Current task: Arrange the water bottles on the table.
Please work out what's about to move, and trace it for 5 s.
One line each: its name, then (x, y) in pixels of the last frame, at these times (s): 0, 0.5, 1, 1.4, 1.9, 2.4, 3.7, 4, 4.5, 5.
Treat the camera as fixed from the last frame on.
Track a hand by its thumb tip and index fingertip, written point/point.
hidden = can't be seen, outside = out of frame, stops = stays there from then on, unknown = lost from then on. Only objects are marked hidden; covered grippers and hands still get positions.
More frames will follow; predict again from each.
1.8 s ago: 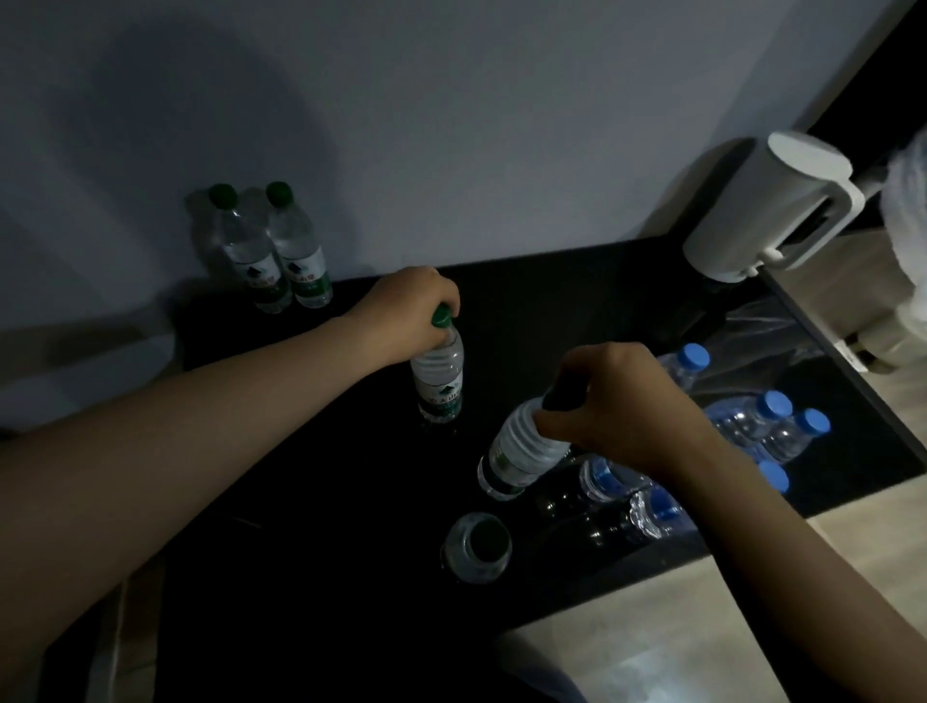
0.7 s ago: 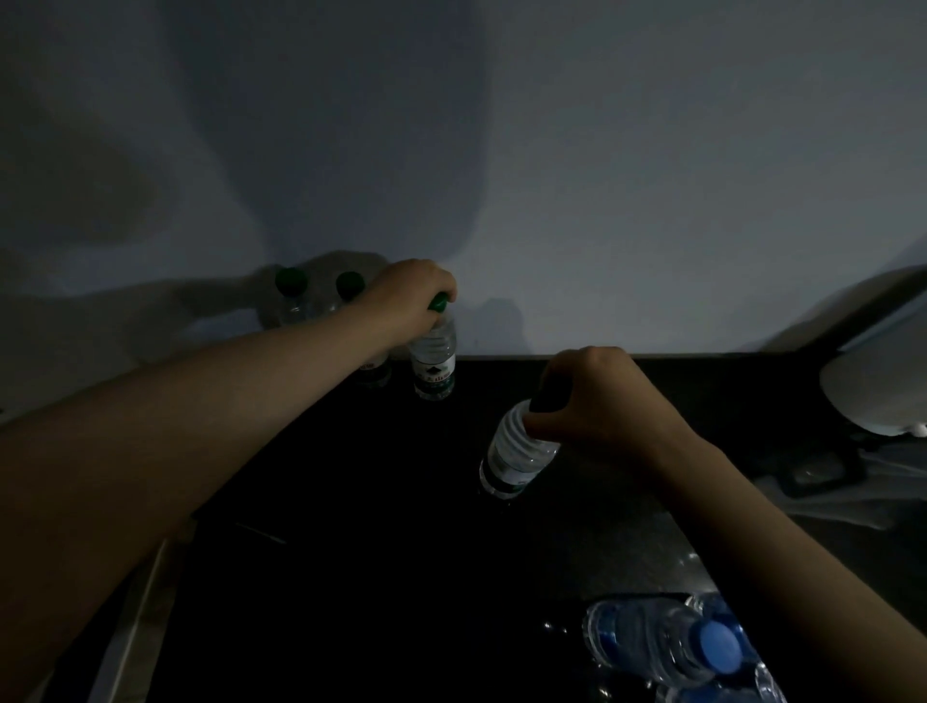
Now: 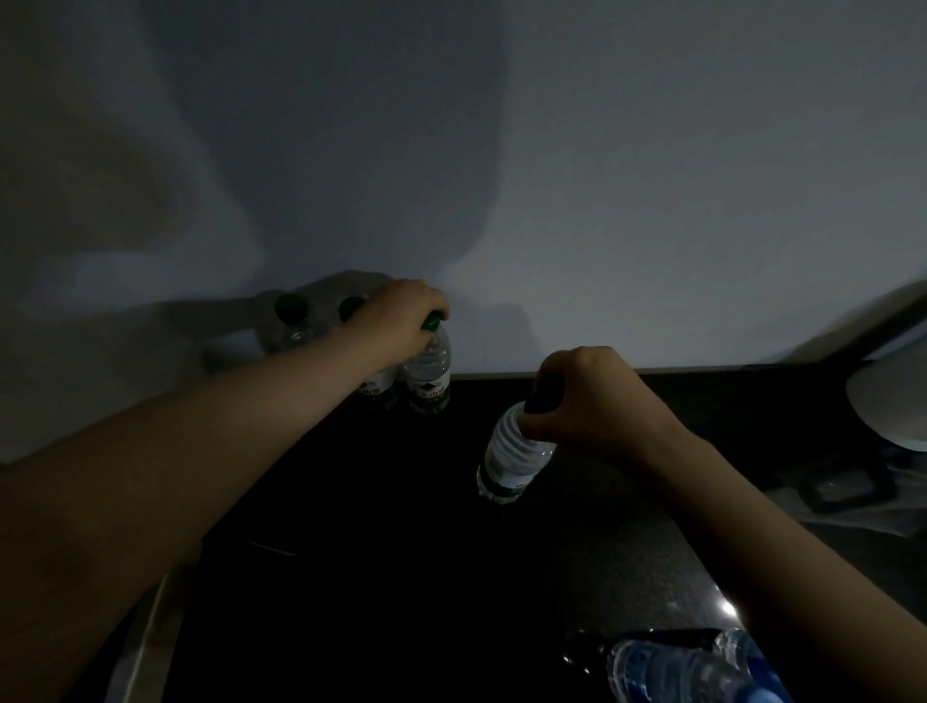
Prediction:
green-capped water bottle: (517, 448) (516, 406) (489, 362) (485, 367) (482, 367) (487, 374) stops
blue-capped water bottle: (681, 677) (681, 677) (681, 677) (681, 677) (681, 677) (681, 677) (681, 677) (671, 668) (665, 656) (673, 675)
left hand: (424, 329)/(442, 310) (432, 330)/(442, 313) (433, 330)/(440, 317) (435, 329)/(439, 318) (436, 329)/(440, 313) (432, 332)/(428, 317) (568, 686)/(561, 606) outside outside outside
right hand: (519, 415)/(532, 399) (512, 357)/(542, 348) (481, 319)/(512, 308) (476, 321)/(507, 312) (470, 323)/(502, 315) (500, 332)/(533, 319) (697, 685)/(700, 619) outside/(718, 675) outside/(715, 657) outside/(734, 686)

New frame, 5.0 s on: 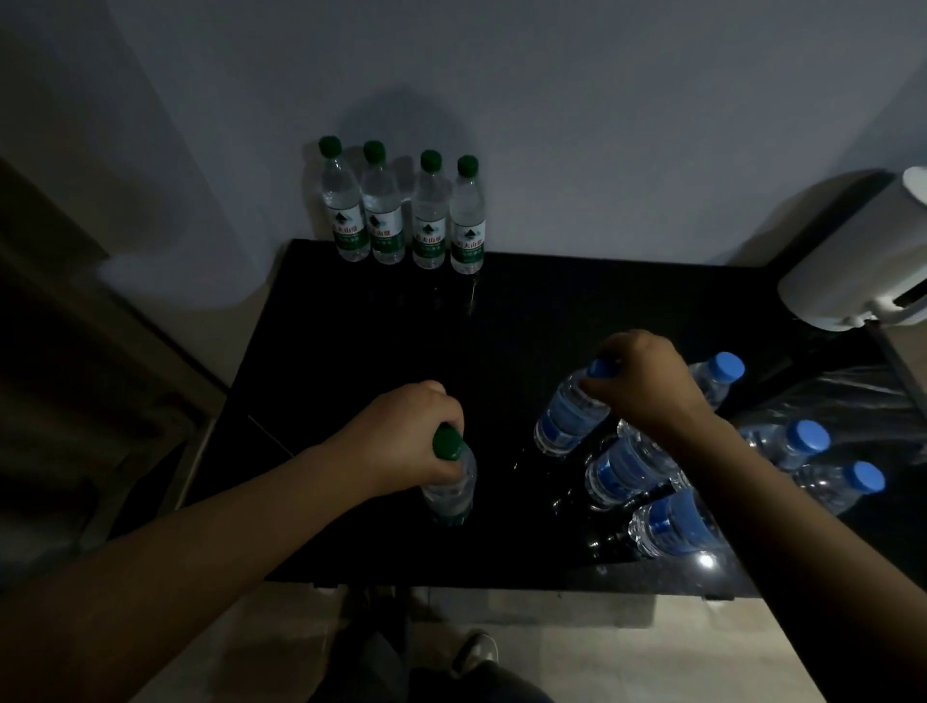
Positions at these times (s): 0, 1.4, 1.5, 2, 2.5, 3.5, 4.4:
green-capped water bottle: (449, 475) (513, 231) (520, 227) (529, 213) (518, 214) (510, 215) (508, 215)
blue-capped water bottle: (574, 410) (593, 277) (601, 270) (609, 263) (590, 259) (575, 220) (553, 215)
left hand: (461, 467)/(461, 446) (521, 199)/(526, 183) (528, 194)/(534, 182) (531, 183)/(544, 175) (521, 184)/(535, 179) (521, 181)/(533, 169) (516, 180)/(520, 170)
right hand: (582, 380)/(590, 357) (607, 219)/(618, 203) (615, 212)/(627, 199) (617, 212)/(626, 203) (598, 214)/(607, 203) (578, 170)/(598, 170) (554, 162)/(573, 169)

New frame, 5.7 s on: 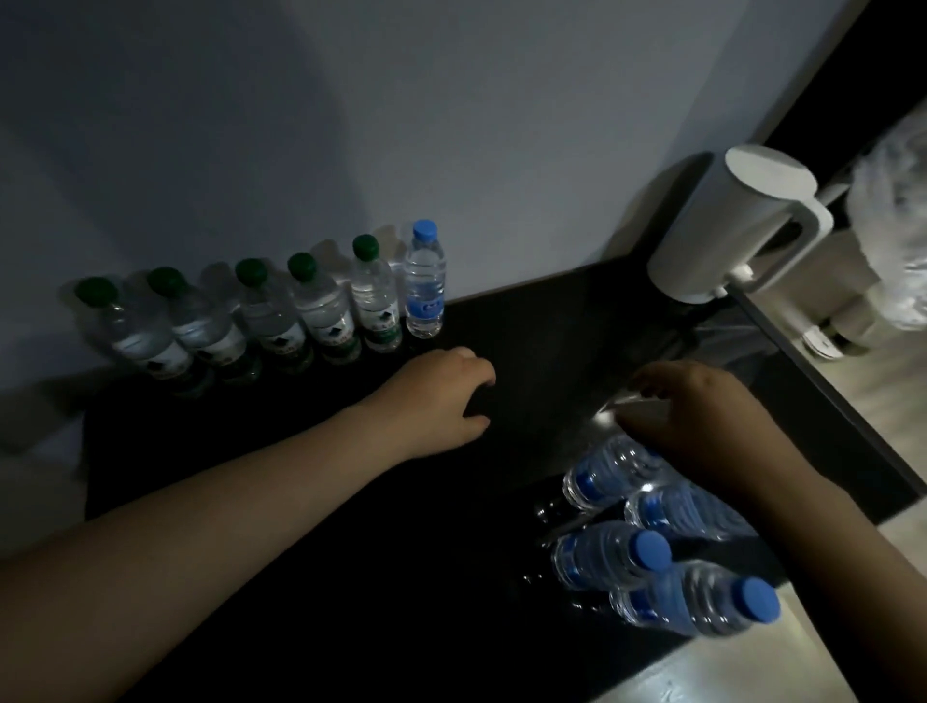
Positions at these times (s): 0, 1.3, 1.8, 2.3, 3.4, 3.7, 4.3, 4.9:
blue-capped water bottle: (611, 470) (618, 461) (606, 423) (583, 361) (552, 331) (549, 329) (527, 275) (516, 269)
blue-capped water bottle: (608, 555) (622, 557) (532, 428) (500, 299) (472, 272) stops
left hand: (494, 420)/(500, 375) (643, 579)/(641, 537) (548, 419)/(544, 393) (510, 278)/(513, 258) (481, 240)/(484, 227) stops
right hand: (616, 414)/(622, 385) (651, 451)/(645, 416) (635, 392)/(641, 371) (605, 324)/(610, 304) (564, 286)/(566, 271) (559, 284)/(561, 269) (529, 221)/(551, 217) (517, 216)/(537, 215)

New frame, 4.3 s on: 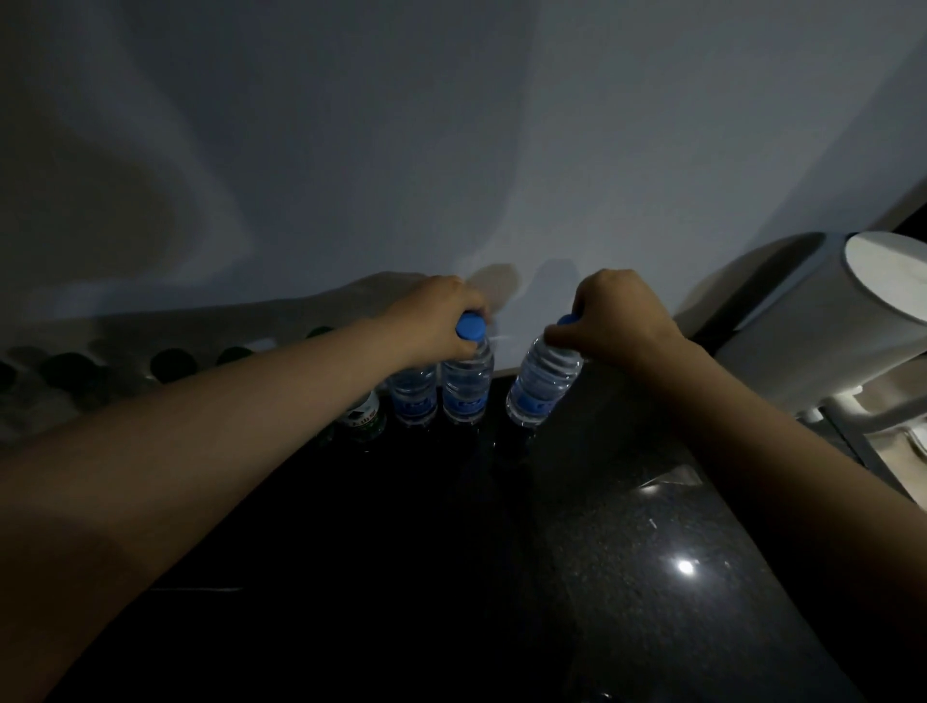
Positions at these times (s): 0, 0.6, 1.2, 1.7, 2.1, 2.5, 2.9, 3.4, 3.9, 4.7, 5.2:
blue-capped water bottle: (545, 377) (531, 365) (524, 365) (522, 364) (532, 372) stops
blue-capped water bottle: outside outside outside outside outside outside outside outside outside (657, 633) (637, 414)
blue-capped water bottle: outside outside outside outside outside outside outside outside outside (755, 650) (744, 523)
left hand: (473, 344)/(481, 323) (476, 345)/(483, 322) (478, 346)/(483, 324) (476, 344)/(481, 325) (477, 353)/(475, 316) (558, 574)/(574, 499) outside outside outside (674, 587)/(663, 545) (642, 385)/(641, 368)
right hand: (545, 325)/(579, 321) (532, 313)/(561, 312) (523, 313)/(553, 309) (534, 320)/(564, 313) (600, 451)/(612, 422) (737, 693)/(750, 653) outside outside outside (828, 668)/(836, 616) (792, 506)/(796, 478)

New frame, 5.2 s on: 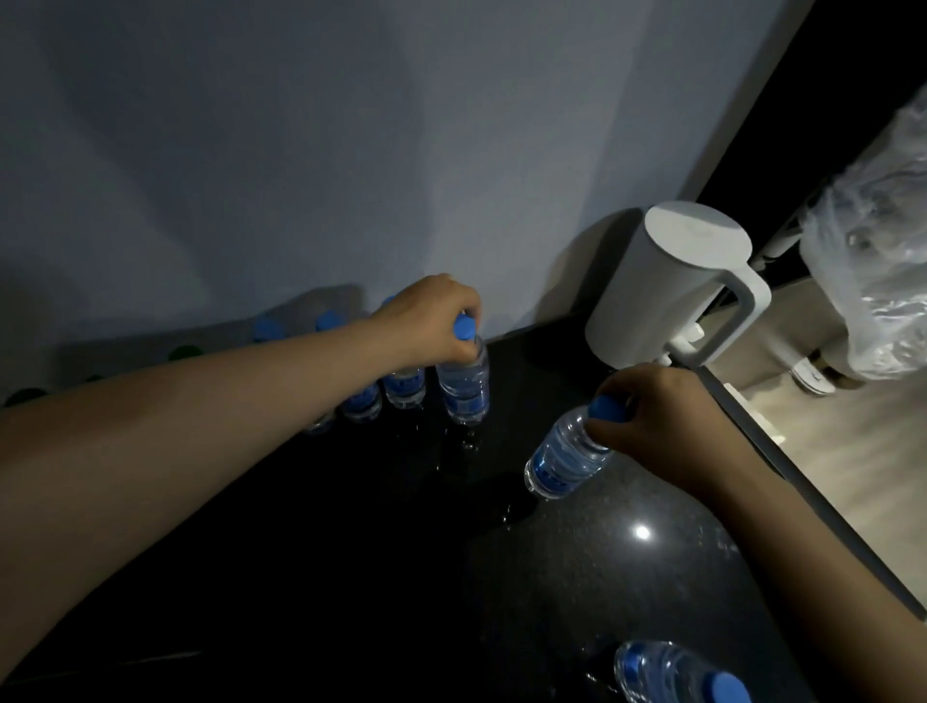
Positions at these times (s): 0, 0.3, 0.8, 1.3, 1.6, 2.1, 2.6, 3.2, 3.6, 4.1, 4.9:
blue-capped water bottle: (463, 373) (459, 345) (444, 332) (449, 343) (453, 343) (452, 342) (452, 342) (451, 353) (452, 336) stops
blue-capped water bottle: (572, 449) (561, 424) (533, 397) (532, 385) (526, 361) (504, 332) stops
blue-capped water bottle: (678, 677) (678, 677) (678, 677) (678, 677) (678, 677) (678, 677) (678, 677) (678, 677) (678, 677) (678, 677) (670, 623)
left hand: (471, 348)/(471, 335) (462, 318)/(471, 308) (450, 299)/(461, 290) (453, 311)/(468, 302) (459, 311)/(472, 295) (455, 309)/(464, 293) (457, 306)/(464, 292) (469, 313)/(476, 284) (522, 456)/(538, 406) (573, 651)/(592, 589) (527, 650)/(545, 596)
right hand: (587, 423)/(591, 401) (570, 393)/(573, 370) (539, 360)/(544, 342) (534, 348)/(541, 329) (526, 319)/(533, 305) (513, 299)/(502, 280) (519, 292)/(505, 271) (569, 379)/(566, 345) (635, 527)/(632, 486) (713, 701)/(721, 644) (693, 608)/(715, 597)

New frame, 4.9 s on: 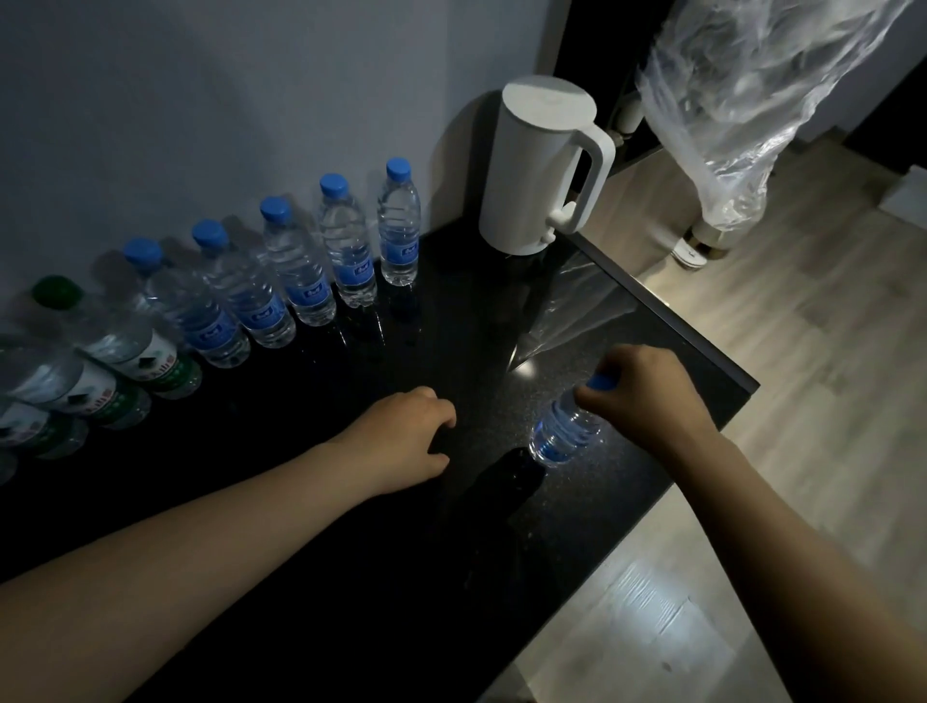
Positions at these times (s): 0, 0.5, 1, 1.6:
blue-capped water bottle: (571, 422) (520, 330) (474, 267) (448, 231)
left hand: (455, 456)/(464, 418) (411, 390)/(414, 357) (378, 344)/(377, 315) (379, 323)/(378, 299)
right hand: (576, 390)/(592, 379) (515, 284)/(535, 283) (462, 215)/(479, 211) (433, 185)/(449, 183)

